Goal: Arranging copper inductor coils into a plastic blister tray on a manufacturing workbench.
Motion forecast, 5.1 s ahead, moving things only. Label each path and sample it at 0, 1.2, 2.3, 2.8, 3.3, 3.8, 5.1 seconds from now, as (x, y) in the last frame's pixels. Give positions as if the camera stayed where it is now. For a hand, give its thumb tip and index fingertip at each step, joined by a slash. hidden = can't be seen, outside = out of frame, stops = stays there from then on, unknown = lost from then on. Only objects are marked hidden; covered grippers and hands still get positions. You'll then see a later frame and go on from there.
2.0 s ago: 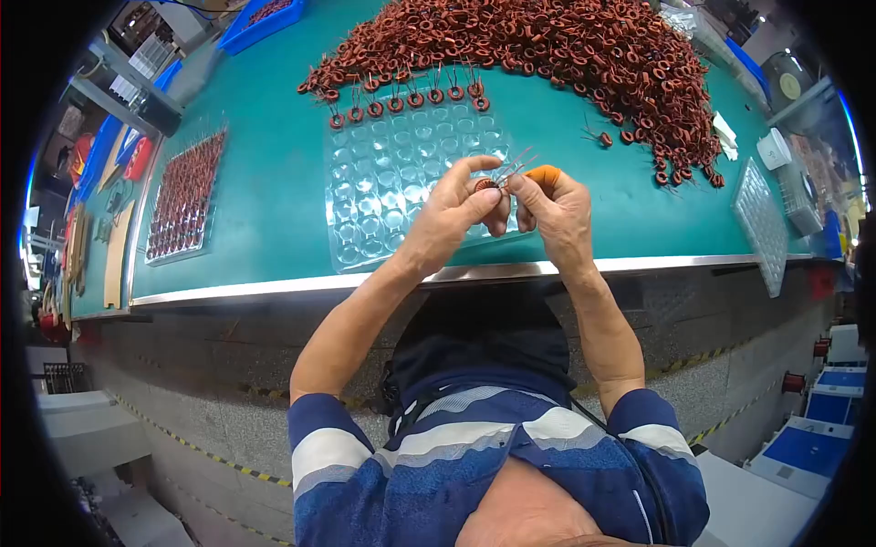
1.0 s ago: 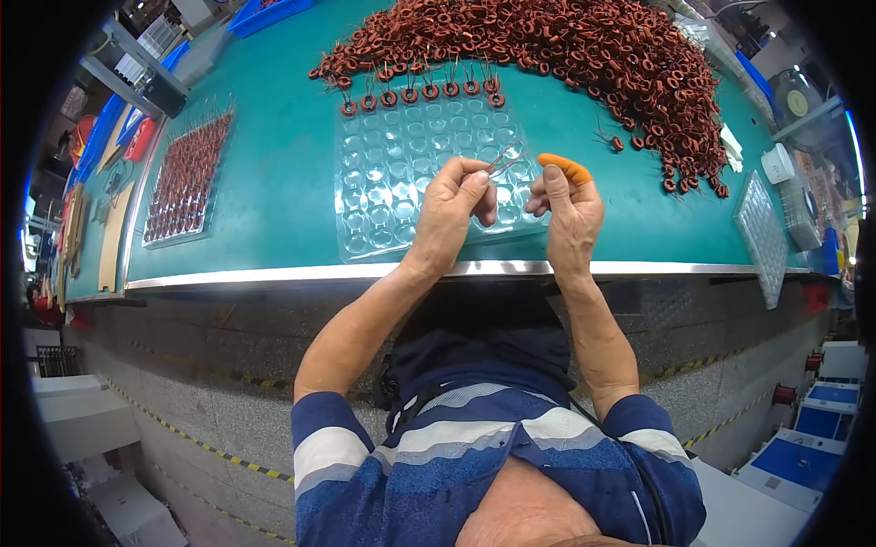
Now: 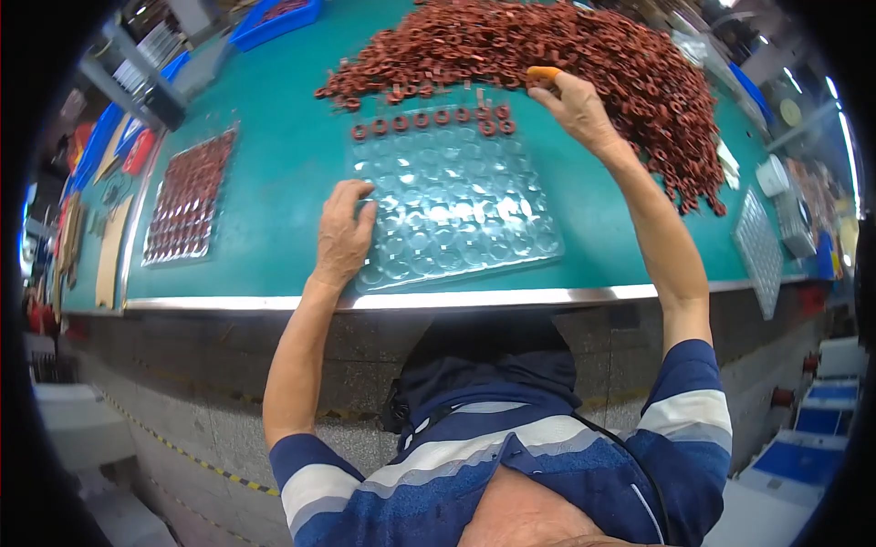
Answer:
copper inductor coil: hidden (544, 181) (543, 198) (533, 190) (513, 189) (518, 209) (500, 208)
left hand: (372, 205)/(370, 187) (545, 190)/(545, 162) (550, 208)/(553, 184) (550, 193)/(552, 187) (527, 195)/(530, 179) (526, 216)/(525, 191) (513, 204)/(515, 206)
right hand: (534, 95)/(535, 78) (557, 182)/(545, 177) (560, 189)/(562, 182) (580, 190)/(576, 182) (567, 199)/(547, 184) (573, 192)/(550, 200) (570, 200)/(557, 198)

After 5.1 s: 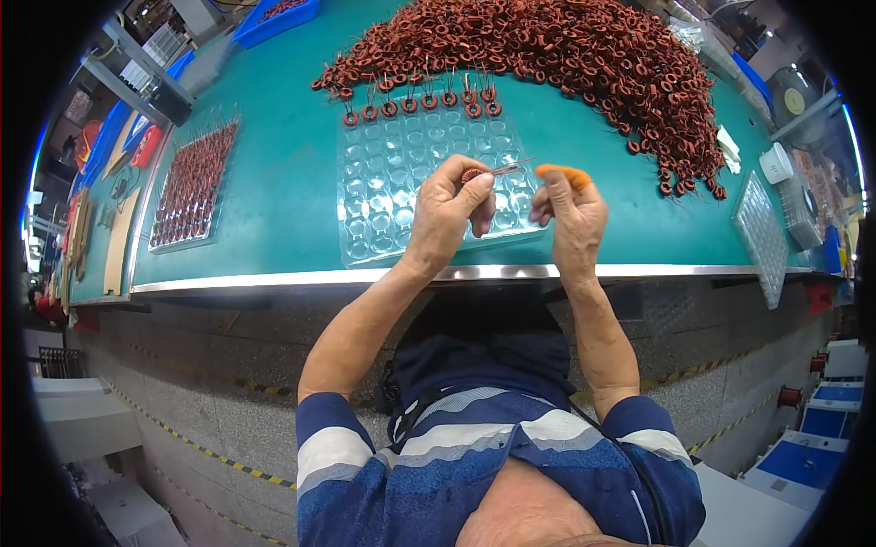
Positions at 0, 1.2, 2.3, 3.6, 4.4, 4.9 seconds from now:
copper inductor coil: (474, 178) (483, 194) (454, 185) (449, 101) (456, 110) (456, 110)
copper inductor coil: (665, 189) (665, 189) (665, 189) (665, 189) (665, 189) (610, 175)
left hand: (489, 176)/(493, 179) (469, 210)/(473, 200) (456, 182)/(466, 190) (378, 181)/(363, 155) (352, 186)/(355, 172) (387, 183)/(390, 169)
right hand: (547, 171)/(537, 171) (493, 188)/(488, 199) (481, 172)/(472, 165) (462, 87)/(462, 76) (658, 181)/(673, 171) (626, 177)/(635, 166)

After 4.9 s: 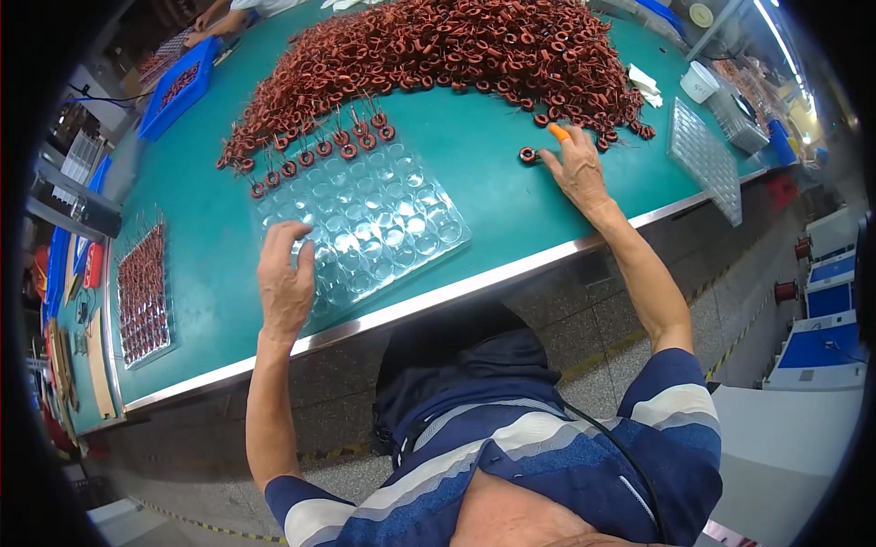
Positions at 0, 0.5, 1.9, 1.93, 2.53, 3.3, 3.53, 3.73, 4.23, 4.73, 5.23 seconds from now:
copper inductor coil: (527, 156) (511, 151) (439, 190) (434, 189) (396, 184) (401, 186) (399, 188) (387, 201) (403, 216) (414, 229) (399, 220)
left hand: (307, 244)/(305, 230) (399, 195)/(399, 180) (464, 196)/(455, 170) (456, 192)/(448, 167) (419, 175)/(421, 170) (416, 187)/(414, 169) (414, 193)/(410, 175) (400, 192)/(412, 197) (420, 211)/(429, 204) (432, 225)/(434, 217) (415, 210)/(412, 201)
right hand: (546, 150)/(552, 136) (515, 158)/(519, 141) (463, 180)/(463, 180) (462, 181)/(467, 178) (437, 167)/(434, 167) (434, 175)/(419, 183) (444, 169)/(428, 186) (434, 174)/(426, 185) (429, 196)/(425, 196) (445, 198)/(437, 190) (451, 200)/(441, 210)

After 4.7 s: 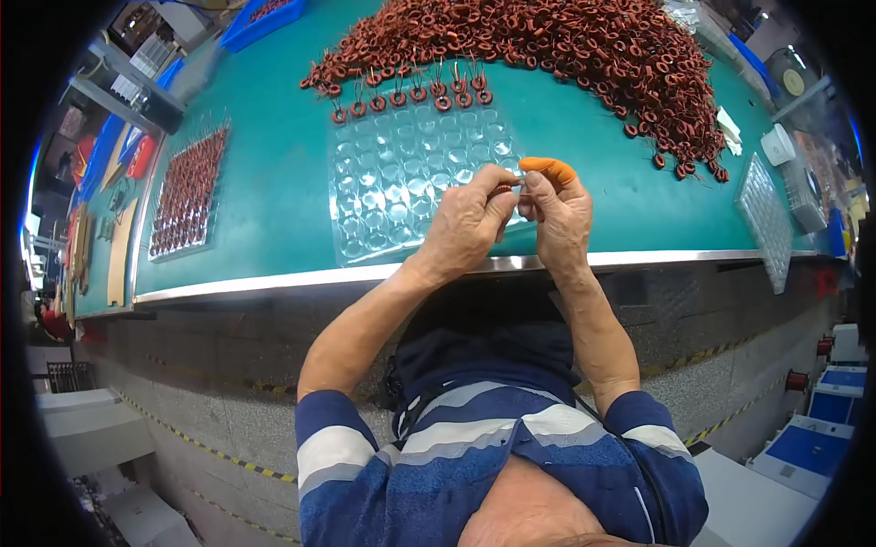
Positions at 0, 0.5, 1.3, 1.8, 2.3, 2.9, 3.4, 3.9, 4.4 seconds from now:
copper inductor coil: (501, 190) (487, 178) (495, 188) (489, 185) (490, 189) (475, 196) (476, 199) (439, 104) (421, 109)
left hand: (513, 194)/(515, 187) (499, 175)/(497, 166) (508, 205)/(493, 184) (504, 186)/(510, 180) (497, 185)/(509, 193) (487, 191)/(493, 188) (484, 195)/(491, 195) (387, 191)/(372, 165) (381, 200)/(375, 183)
right hand: (533, 172)/(525, 164) (535, 177)/(521, 183) (519, 184)/(519, 191) (516, 180)/(514, 190) (514, 176)/(511, 169) (512, 188)/(521, 163) (498, 194)/(510, 176) (454, 85)/(448, 77) (512, 82)/(512, 61)

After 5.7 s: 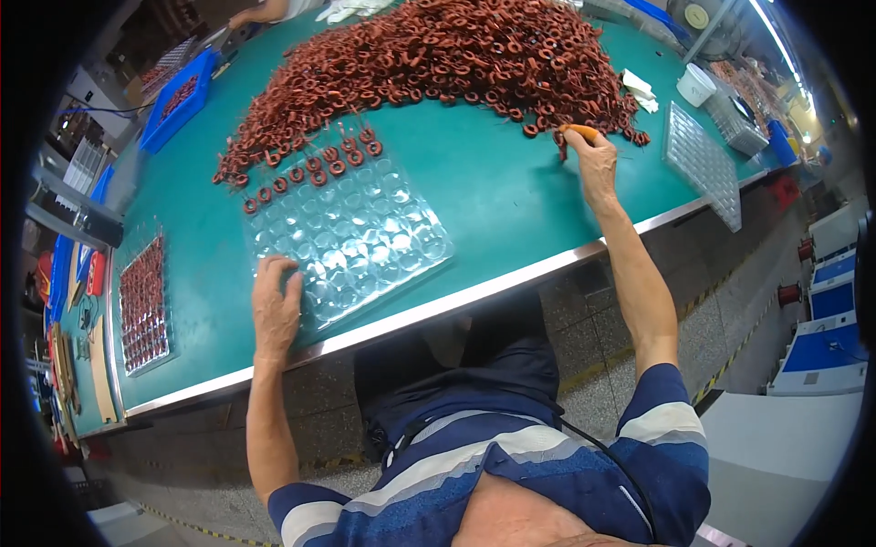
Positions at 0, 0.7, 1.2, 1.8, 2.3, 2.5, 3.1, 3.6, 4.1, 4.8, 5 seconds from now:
copper inductor coil: (563, 148) (432, 261) (392, 302) (411, 310) (415, 302) (414, 313) (397, 306) (392, 294) (410, 303) (416, 314) (411, 314)
left hand: (294, 274)/(291, 264) (448, 249)/(446, 231) (405, 290)/(409, 278) (433, 303)/(429, 283) (441, 287)/(432, 257) (443, 306)/(440, 273) (417, 290)/(418, 279) (416, 291)/(405, 268) (428, 299)/(429, 287) (431, 308)/(423, 296) (425, 311)/(418, 299)
right hand: (568, 130)/(565, 130) (467, 225)/(450, 216) (417, 271)/(410, 265) (428, 269)/(419, 266) (459, 290)/(460, 283) (466, 265)/(459, 261) (443, 259)/(434, 251) (444, 268)/(433, 275) (448, 263)/(437, 267) (436, 286)/(435, 268) (432, 288)/(431, 280)

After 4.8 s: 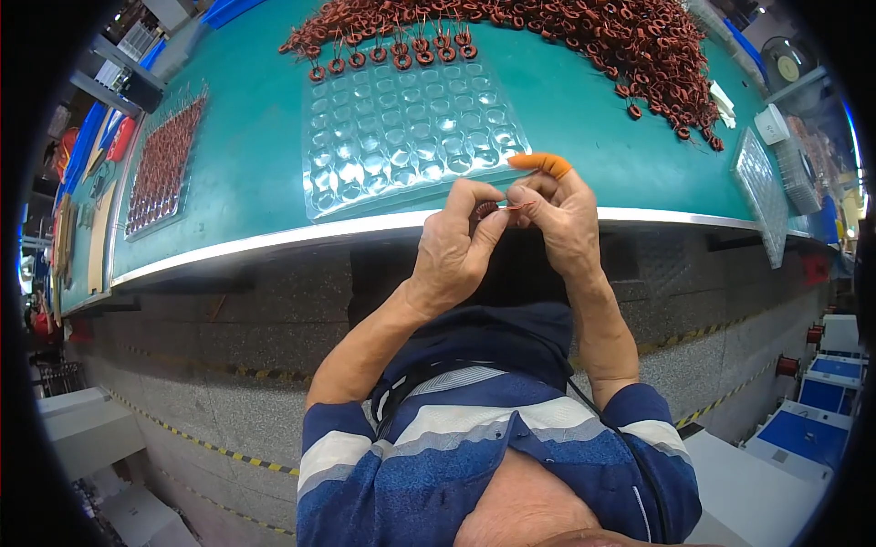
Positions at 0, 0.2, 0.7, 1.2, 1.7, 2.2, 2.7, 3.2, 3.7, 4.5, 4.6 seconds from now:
copper inductor coil: (486, 211) (478, 210) (465, 201) (506, 202) (494, 188) (480, 188) (454, 186) (372, 59) (380, 64) stops
left hand: (501, 212)/(495, 197) (494, 213)/(489, 199) (484, 202)/(479, 193) (505, 218)/(502, 191) (503, 206)/(497, 183) (485, 186)/(498, 182) (470, 188)/(478, 184) (429, 192)/(423, 170) (431, 194)/(429, 174) (418, 191)/(419, 177) (435, 188)/(437, 170)
right hand: (515, 188)/(514, 174) (509, 189)/(506, 186) (526, 175)/(517, 166) (524, 184)/(513, 198) (524, 177)/(516, 188) (502, 183)/(505, 162) (481, 166)/(475, 158) (385, 38)/(387, 36) (400, 31)/(409, 12) (622, 117)/(630, 109) (615, 116)/(621, 107)

